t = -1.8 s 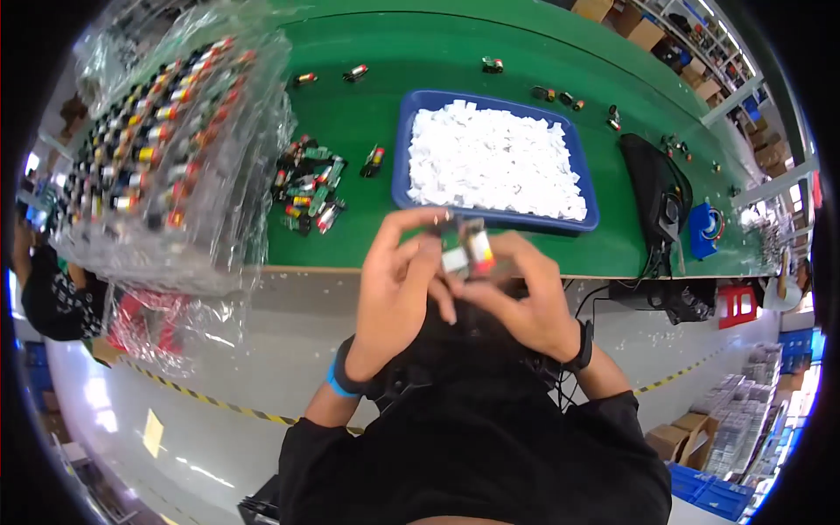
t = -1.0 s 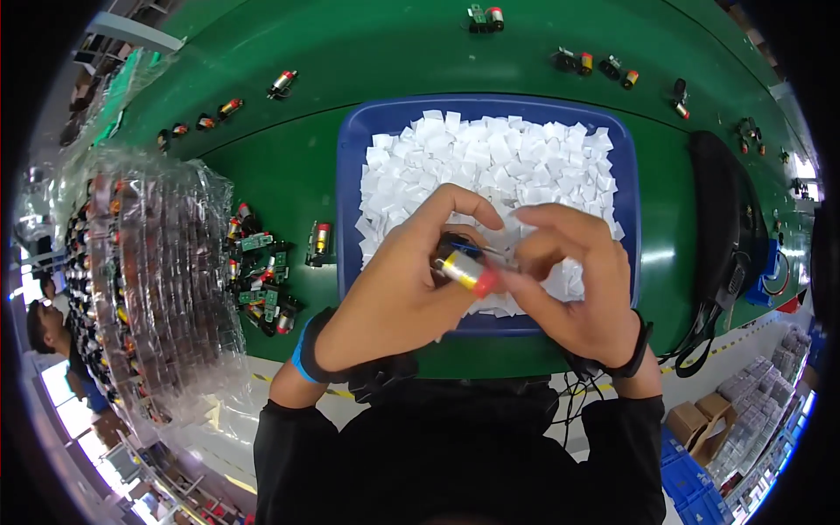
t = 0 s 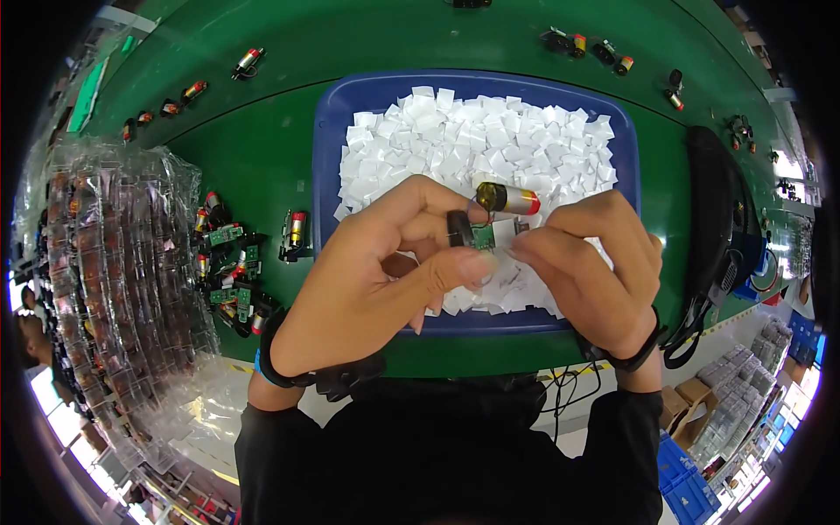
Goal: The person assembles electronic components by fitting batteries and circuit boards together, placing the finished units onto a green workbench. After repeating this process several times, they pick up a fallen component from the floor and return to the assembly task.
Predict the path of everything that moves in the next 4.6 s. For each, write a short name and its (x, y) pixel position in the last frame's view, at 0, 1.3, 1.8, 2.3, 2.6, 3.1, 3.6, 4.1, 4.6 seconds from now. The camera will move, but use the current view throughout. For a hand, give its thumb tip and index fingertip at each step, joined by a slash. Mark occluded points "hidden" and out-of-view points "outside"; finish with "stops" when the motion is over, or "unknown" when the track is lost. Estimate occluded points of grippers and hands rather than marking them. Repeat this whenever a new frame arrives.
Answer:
battery and circuit board assembly: (493, 219) (493, 269) (489, 258) (499, 248) (508, 255) (518, 254) (370, 30) (348, 31) (307, 37)
battery and circuit board assembly: (470, 3) (470, 3) (470, 3) (470, 3) (470, 3) (470, 3) (470, 3) outside (515, 242)
left hand: (475, 261)/(473, 224) (477, 250)/(496, 237) (492, 296)/(507, 239) (495, 281)/(497, 221) (490, 290)/(501, 220) (503, 273)/(507, 228) (398, 37)/(375, 43) outside (463, 261)/(488, 260)
right hand: (529, 255)/(538, 235) (516, 284)/(505, 275) (534, 264)/(524, 243) (531, 268)/(553, 246) (510, 296)/(537, 254) (520, 279)/(527, 250) (526, 278)/(505, 254) (518, 272)/(508, 249) (537, 254)/(539, 233)

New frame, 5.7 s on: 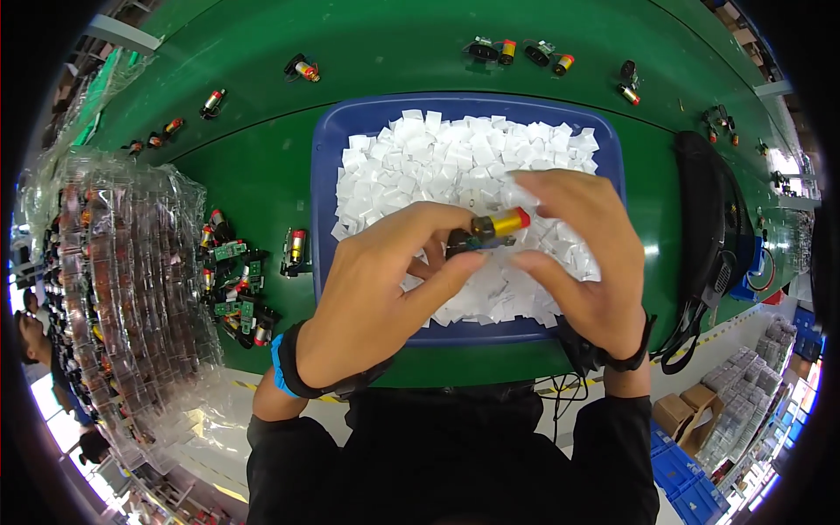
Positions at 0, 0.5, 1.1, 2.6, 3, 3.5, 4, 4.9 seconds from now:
battery and circuit board assembly: (487, 231) (482, 259) (464, 266) (477, 264) (510, 266) (506, 269) (508, 264) (502, 301)
left hand: (469, 261)/(466, 227) (456, 266)/(451, 254) (443, 223)/(469, 237) (472, 287)/(475, 231) (479, 294)/(477, 228) (479, 291)/(490, 228) (476, 286)/(487, 228) (477, 298)/(493, 272)
right hand: (526, 233)/(538, 199) (498, 280)/(506, 242) (499, 286)/(500, 270) (515, 311)/(561, 249) (512, 295)/(546, 245) (526, 278)/(556, 230) (525, 262)/(513, 247) (500, 314)/(514, 272)

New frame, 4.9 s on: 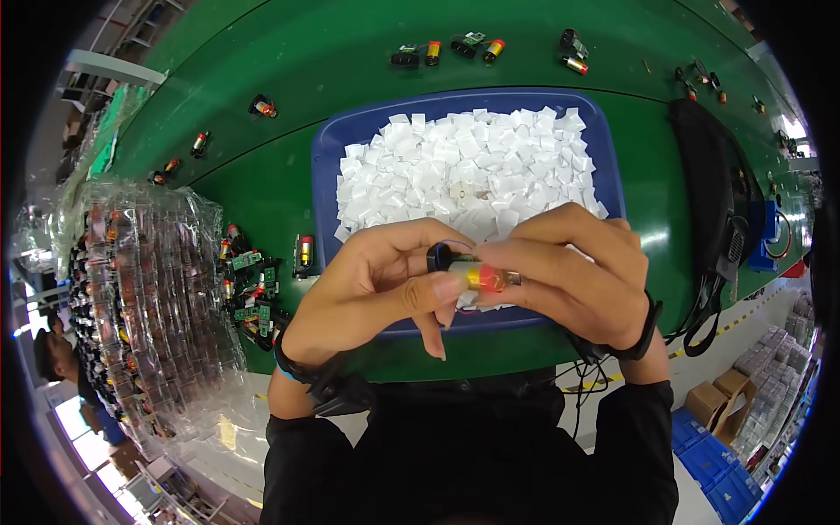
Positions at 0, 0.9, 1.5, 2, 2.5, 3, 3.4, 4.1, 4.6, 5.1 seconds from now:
battery and circuit board assembly: (470, 272) (356, 73) (318, 86) (271, 107) stops
battery and circuit board assembly: (416, 56) (416, 56) (403, 61) (474, 257) (482, 214) (478, 232) (463, 213) (471, 253) (463, 236) (460, 239)
left hand: (458, 277)/(478, 254) (371, 69)/(357, 85) (404, 61)/(371, 67) (464, 206)/(448, 182) (473, 277)/(461, 254) (449, 239)/(452, 223) (455, 240)/(461, 224) (459, 253)/(459, 241) (456, 243)/(461, 217) (448, 247)/(469, 221)
right hand: (488, 294)/(490, 248) (486, 258)/(484, 204) (500, 243)/(492, 213) (500, 234)/(503, 201) (520, 246)/(522, 236) (510, 261)/(513, 256) (514, 236)/(517, 220) (495, 266)/(487, 223) (501, 265)/(490, 243) (488, 261)/(481, 246)

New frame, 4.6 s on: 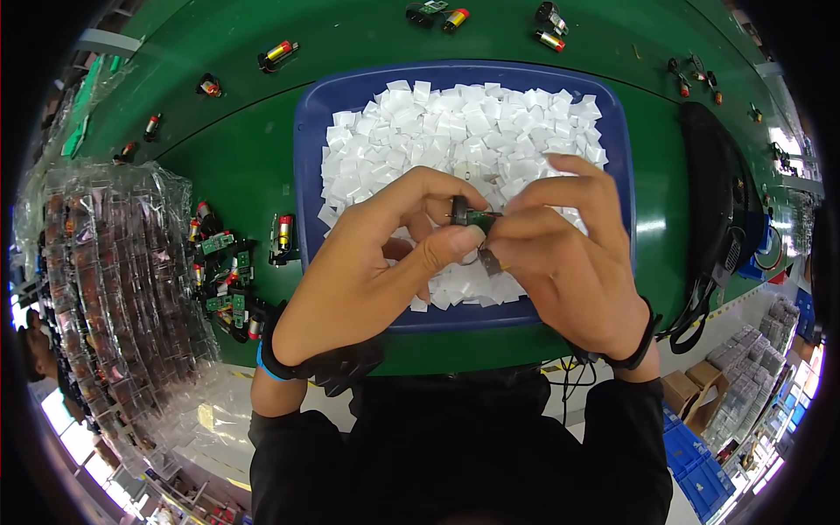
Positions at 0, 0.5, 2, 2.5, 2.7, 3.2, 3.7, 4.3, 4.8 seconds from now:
battery and circuit board assembly: (479, 230) (473, 234) (491, 233) (509, 239) (492, 237) (508, 252) (510, 254) (366, 32) (319, 35)
battery and circuit board assembly: (437, 16) (437, 16) (437, 16) (437, 16) (437, 16) (437, 16) (437, 16) (437, 16) (387, 19)
left hand: (467, 236)/(471, 205) (458, 240)/(481, 210) (473, 257)/(467, 192) (480, 262)/(483, 203) (472, 261)/(471, 205) (479, 266)/(490, 228) (490, 263)/(492, 234) (388, 42)/(370, 59) (382, 36)/(358, 17)
right hand: (510, 259)/(505, 237) (500, 257)/(499, 244) (507, 279)/(529, 229) (529, 252)/(520, 230) (519, 253)/(515, 234) (504, 274)/(520, 231) (516, 273)/(517, 241) (512, 247)/(516, 197) (517, 253)/(518, 226)

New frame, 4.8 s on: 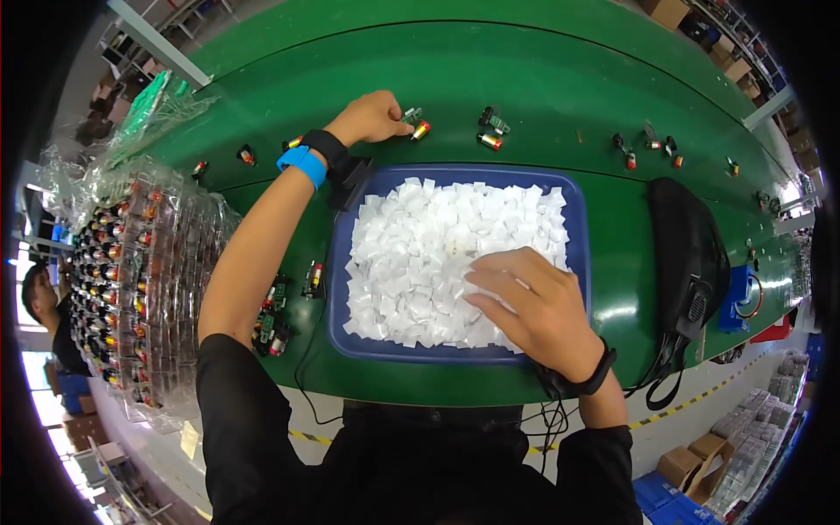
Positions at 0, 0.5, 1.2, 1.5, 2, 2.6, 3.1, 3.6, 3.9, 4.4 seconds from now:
battery and circuit board assembly: (366, 139) (336, 138) stops
battery and circuit board assembly: (412, 123) (465, 271) (450, 261) (443, 266) (449, 280) (440, 275) (438, 267) (441, 268) (442, 271) (446, 264)
left hand: (409, 134)/(393, 114) (454, 295)/(453, 273) (449, 277)/(460, 284) (441, 276)/(443, 279) (452, 284)/(452, 278) (448, 273)/(455, 261) (440, 280)/(464, 256) (454, 290)/(468, 267) (459, 285)/(474, 270) (454, 292)/(461, 255)
right hand: (482, 299)/(481, 278) (498, 293)/(489, 276) (499, 290)/(492, 272) (521, 246)/(526, 223) (474, 307)/(472, 274) (468, 310)/(466, 287) (476, 293)/(470, 279) (483, 293)/(486, 275) (483, 301)/(485, 284) (477, 310)/(494, 279)

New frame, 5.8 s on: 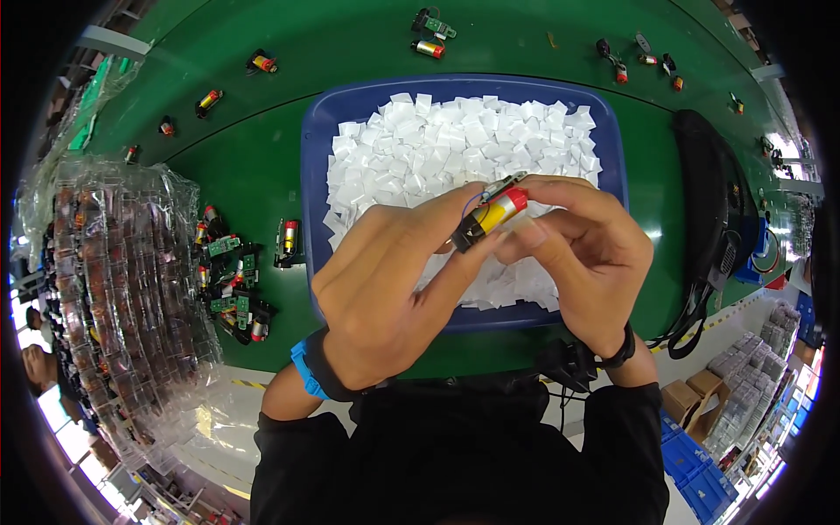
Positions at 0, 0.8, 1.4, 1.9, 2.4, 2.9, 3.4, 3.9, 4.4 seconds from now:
battery and circuit board assembly: (490, 214) (468, 255) (464, 130) (359, 88) (296, 72) stops
battery and circuit board assembly: (432, 34) (432, 34) (432, 34) (408, 35) (487, 223) (471, 216) (462, 233) (452, 259) (474, 269)
left hand: (477, 238)/(470, 189) (476, 263)/(479, 224) (474, 140)/(446, 123) (418, 24)/(394, 15) (464, 249)/(492, 213) (463, 253)/(472, 228) (467, 247)/(462, 218) (457, 251)/(458, 227) (464, 309)/(465, 243)
right hand: (525, 235)/(530, 181) (502, 287)/(505, 237) (528, 231)/(538, 187) (516, 240)/(516, 212) (523, 257)/(530, 228) (513, 256)/(520, 224) (501, 254)/(509, 236) (514, 253)/(505, 195) (510, 296)/(505, 262)

